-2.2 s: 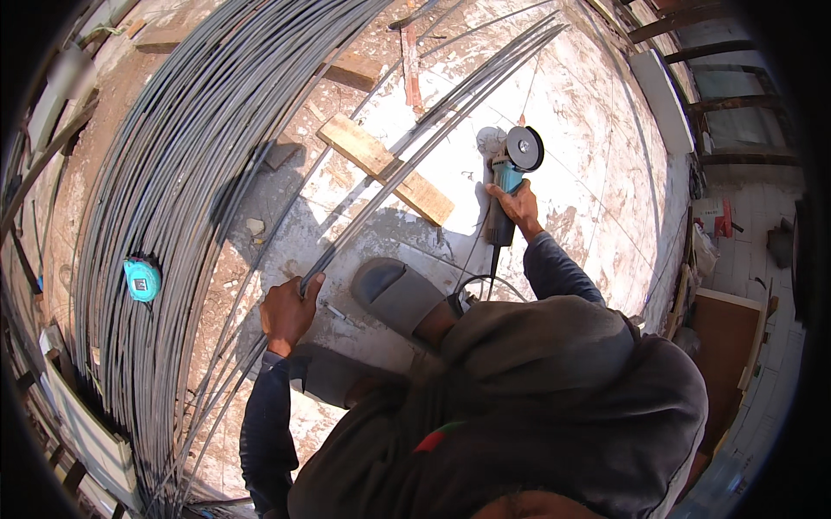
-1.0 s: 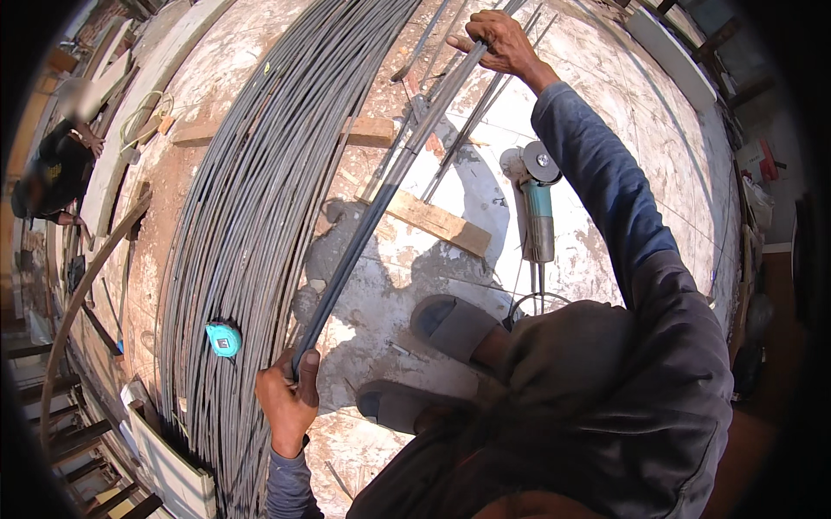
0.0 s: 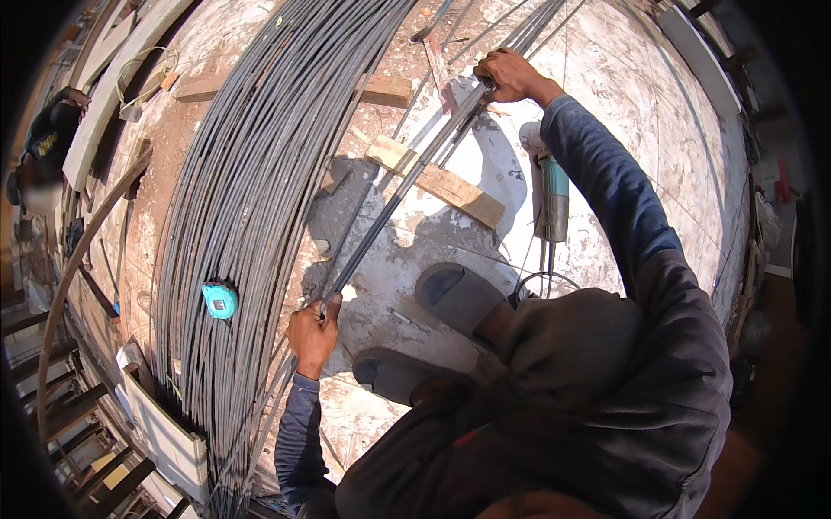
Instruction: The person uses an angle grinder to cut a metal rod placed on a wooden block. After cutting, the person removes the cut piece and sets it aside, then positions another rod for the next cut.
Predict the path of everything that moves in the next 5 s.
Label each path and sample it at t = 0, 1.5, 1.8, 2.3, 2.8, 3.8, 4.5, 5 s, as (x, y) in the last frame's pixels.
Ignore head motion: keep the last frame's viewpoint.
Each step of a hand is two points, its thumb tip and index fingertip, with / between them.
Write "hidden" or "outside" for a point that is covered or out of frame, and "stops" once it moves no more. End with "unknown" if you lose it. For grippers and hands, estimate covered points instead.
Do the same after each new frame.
bunch of long metal rods: (366, 244) (382, 240) (378, 248) (383, 245) (374, 246) (406, 287) (403, 294) (395, 285)
short metal rod: hidden hidden hidden hidden hidden (466, 121) (478, 51) (478, 51)
left hand: (342, 297)/(327, 306) (354, 289)/(342, 302) (346, 304)/(333, 316) (350, 300)/(341, 313) (348, 294)/(338, 303) (387, 324)/(374, 333) (384, 333)/(370, 341) (362, 335)/(350, 345)
right hand: (481, 98)/(491, 79) (492, 91)/(490, 79) (480, 97)/(477, 74) (483, 102)/(496, 78) (495, 105)/(504, 79) (454, 106)/(462, 98) (442, 79)/(451, 70) (521, 55)/(527, 66)

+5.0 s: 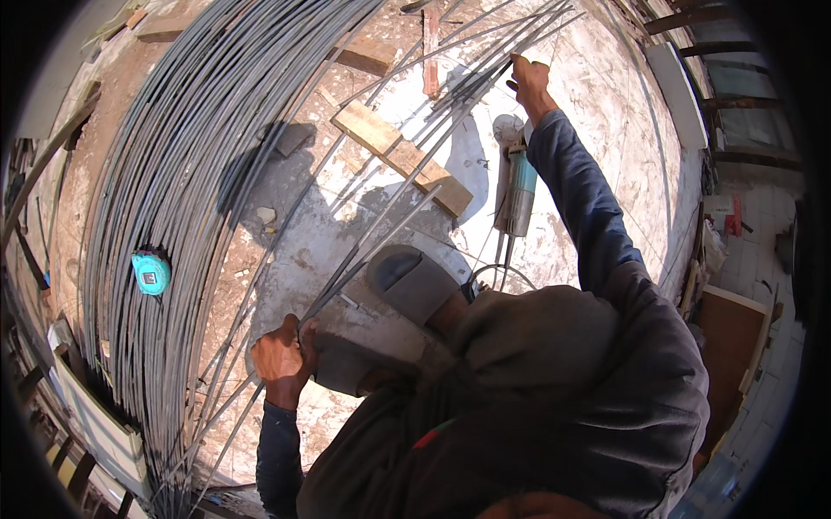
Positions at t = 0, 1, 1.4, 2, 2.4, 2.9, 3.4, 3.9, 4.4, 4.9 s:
bunch of long metal rods: (348, 266) (342, 277) (338, 288) (331, 269) (297, 266) (61, 222) (244, 245) (298, 256) (307, 270) (313, 308)
short metal rod: hidden hidden hidden hidden hidden outside outside (435, 49) (413, 61) (413, 61)
left hand: (310, 321)/(296, 332) (320, 316)/(302, 324) (308, 334)/(290, 344) (304, 316)/(283, 325) (264, 321)/(242, 331) (93, 379)/(83, 377) (219, 315)/(199, 315) (278, 302)/(260, 307) (294, 304)/(274, 308) (365, 266)/(357, 266)
right hand: (514, 49)/(516, 61) (564, 31)/(537, 30) (514, 39)/(510, 45) (529, 21)/(554, 21) (525, 20)/(549, 1) outside outside (440, 54)/(477, 46) (394, 38)/(395, 15) (365, 266)/(320, 255)

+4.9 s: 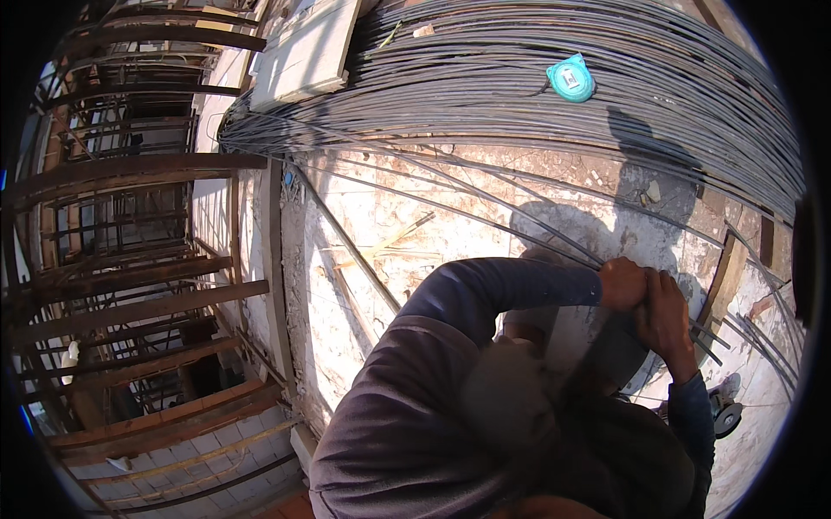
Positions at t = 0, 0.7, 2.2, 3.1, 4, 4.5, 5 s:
bunch of long metal rods: (591, 259) (580, 249) (621, 250) (611, 249) (595, 248) (586, 246) (576, 243)
left hand: (634, 300)/(631, 291) (534, 237)/(551, 213) (521, 217)/(554, 184) (524, 217)/(551, 190) (510, 220)/(537, 184) (493, 205)/(495, 193) (500, 222)/(512, 199)
right hand: (648, 307)/(653, 263) (643, 295)/(651, 294) (680, 295)/(685, 286) (674, 297)/(681, 286) (644, 293)/(669, 288) (645, 290)/(665, 293) (651, 289)/(662, 292)

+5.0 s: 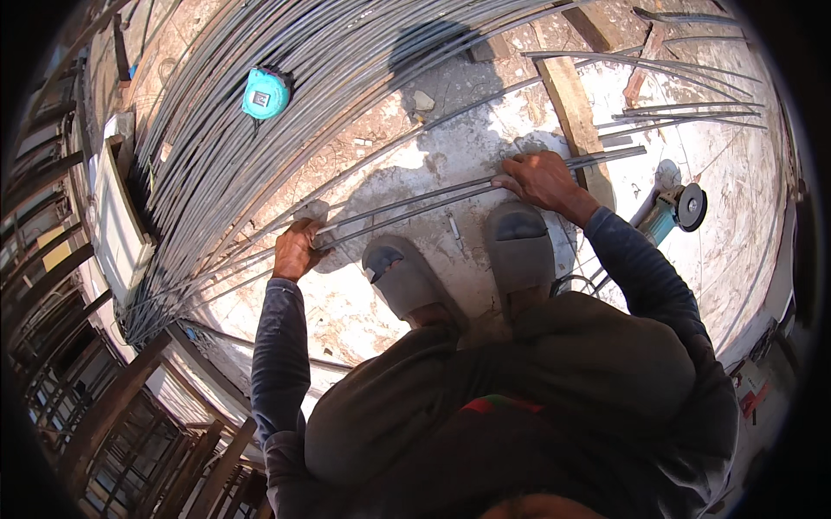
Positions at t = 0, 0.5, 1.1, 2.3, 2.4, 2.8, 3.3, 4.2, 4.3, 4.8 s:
bunch of long metal rods: (396, 210) (384, 212) (387, 210) (439, 200) (438, 201) (462, 189) (450, 195) (408, 207) (406, 207) (455, 187)
left hand: (330, 248)/(322, 223) (341, 244)/(332, 226) (350, 237)/(333, 235) (368, 226)/(350, 230) (372, 224)/(353, 229) (464, 192)/(435, 200) (421, 213)/(408, 202) (317, 236)/(308, 246) (320, 237)/(308, 243) (392, 210)/(369, 216)
right hand: (497, 183)/(514, 173) (510, 176)/(519, 169) (511, 176)/(520, 168) (504, 189)/(521, 177) (499, 190)/(516, 178) (470, 194)/(486, 183) (472, 193)/(494, 186) (472, 190)/(494, 187) (473, 190)/(494, 186) (522, 167)/(538, 162)

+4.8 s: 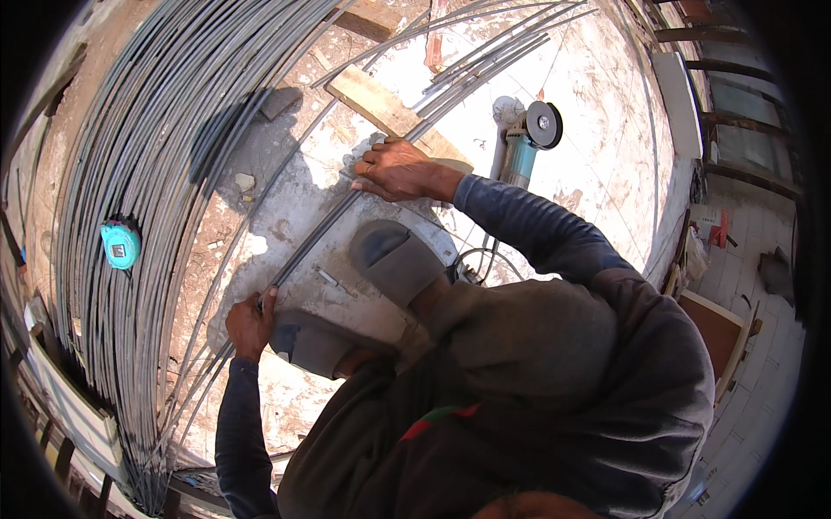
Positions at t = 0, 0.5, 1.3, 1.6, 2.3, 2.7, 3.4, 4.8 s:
bunch of long metal rods: (312, 240) (310, 240) (278, 284) (292, 272) (320, 243) (306, 256) (341, 214) (331, 221)
short straight metal rod: hidden hidden hidden hidden hidden hidden (506, 57) (458, 92)
left hand: (273, 290)/(260, 303) (305, 257)/(285, 267) (256, 328)/(248, 331) (273, 308)/(263, 313) (287, 289)/(270, 304) (289, 287)/(269, 297) (310, 257)/(288, 274) (313, 256)/(289, 264)
right hand: (357, 188)/(372, 174) (329, 230)/(345, 209) (339, 212)/(344, 197) (365, 187)/(372, 178) (356, 214)/(373, 195) (332, 238)/(354, 217) (416, 148)/(434, 133) (409, 137)/(409, 115)

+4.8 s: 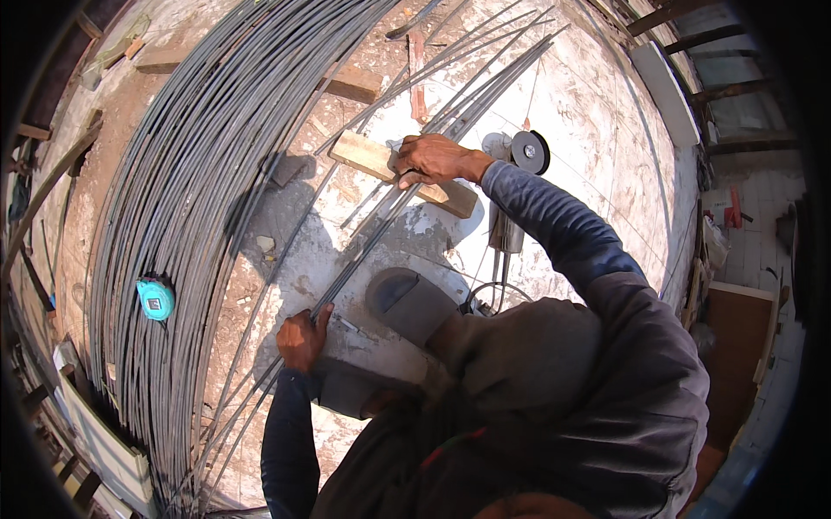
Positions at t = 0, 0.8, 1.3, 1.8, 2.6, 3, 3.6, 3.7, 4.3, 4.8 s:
bunch of long metal rods: (345, 275) (347, 272) (373, 240) (385, 230) (386, 230) (386, 229) (384, 230) (382, 232) (388, 225) (388, 223)
short straight metal rod: (435, 143) (439, 158) (450, 141) (455, 130) (479, 123) (480, 125) (486, 138) (485, 140) (489, 143) (490, 145)
left hand: (331, 308)/(311, 317) (339, 290)/(318, 314) (382, 247)/(360, 266) (381, 249)/(360, 260) (380, 250)/(361, 268) (380, 249)/(360, 267) (383, 248)/(361, 265) stops
right hand: (403, 191)/(402, 170) (420, 201)/(408, 172) (435, 169)/(429, 155) (443, 135)/(442, 122) (462, 140)/(466, 130) (466, 142)/(469, 133) (464, 151)/(465, 131) (446, 170)/(442, 150) (448, 174)/(477, 147) (461, 170)/(478, 162)

